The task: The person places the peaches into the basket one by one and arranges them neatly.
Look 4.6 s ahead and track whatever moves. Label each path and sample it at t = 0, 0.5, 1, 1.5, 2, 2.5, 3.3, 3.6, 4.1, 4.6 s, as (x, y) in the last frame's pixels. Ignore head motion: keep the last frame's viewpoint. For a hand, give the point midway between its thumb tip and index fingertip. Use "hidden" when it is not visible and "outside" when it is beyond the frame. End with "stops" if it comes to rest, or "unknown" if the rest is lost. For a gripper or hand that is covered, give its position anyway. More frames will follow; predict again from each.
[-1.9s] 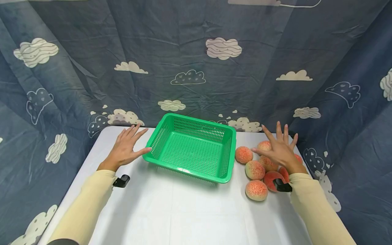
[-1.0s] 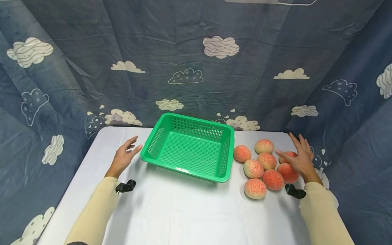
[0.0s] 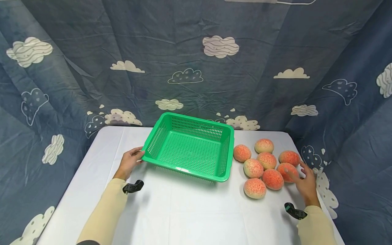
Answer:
red-orange peach: (288, 173) (287, 172) (287, 172) (287, 172) (287, 173) (290, 172) (290, 166) (285, 159) (264, 143) (230, 133)
right hand: (298, 163) (295, 167) (295, 168) (294, 167) (294, 168) (297, 168) (298, 162) (292, 155) (270, 139) (236, 129)

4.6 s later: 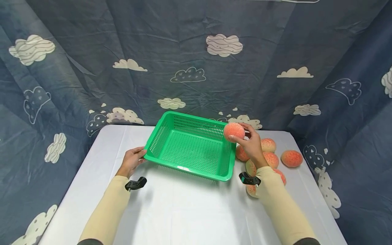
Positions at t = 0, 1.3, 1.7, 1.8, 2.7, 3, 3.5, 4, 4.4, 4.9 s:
red-orange peach: (234, 132) (185, 130) (183, 135) (183, 135) (180, 136) (179, 134) stops
right hand: (239, 129) (190, 127) (188, 131) (188, 131) (186, 133) (185, 131) (184, 129) (188, 126) (199, 125) (225, 129)

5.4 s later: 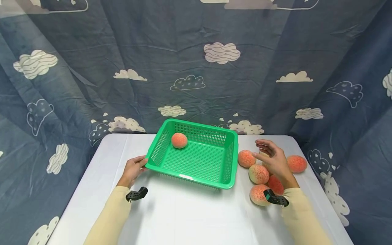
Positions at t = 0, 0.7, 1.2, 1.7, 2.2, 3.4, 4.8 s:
red-orange peach: (277, 184) (277, 184) (279, 185) (279, 185) (280, 185) (265, 157) (205, 134)
right hand: (259, 146) (285, 168) (283, 177) (282, 180) (283, 180) (270, 153) (210, 131)

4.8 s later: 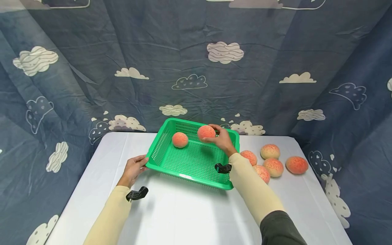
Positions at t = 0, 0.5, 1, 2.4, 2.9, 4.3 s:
red-orange peach: (206, 134) (199, 140) (196, 144) stops
right hand: (211, 131) (204, 137) (202, 142) (213, 136) (235, 142) (268, 171)

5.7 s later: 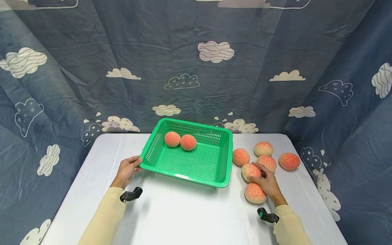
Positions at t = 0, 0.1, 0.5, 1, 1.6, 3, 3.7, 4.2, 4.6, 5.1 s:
pale yellow and pink peach: (251, 172) (252, 172) (252, 168) (251, 159) (236, 144) (207, 140) (205, 145) stops
right hand: (255, 168) (256, 168) (257, 164) (256, 155) (242, 140) (211, 136) (208, 141) (207, 141) (207, 138) (212, 131)

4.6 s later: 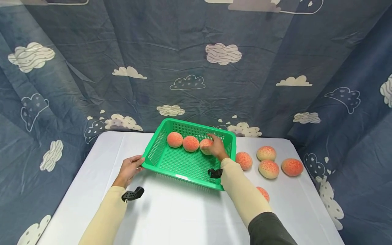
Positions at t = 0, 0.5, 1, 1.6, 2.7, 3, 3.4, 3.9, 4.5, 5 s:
pale yellow and pink peach: (268, 169) (268, 169) (268, 169) (268, 169) (269, 169) (269, 169) (270, 167) (265, 158) (247, 151) (225, 146)
right hand: (210, 140) (215, 134) (236, 138) (267, 150) (273, 165) (273, 165) (274, 163) (270, 154) (252, 147) (230, 143)

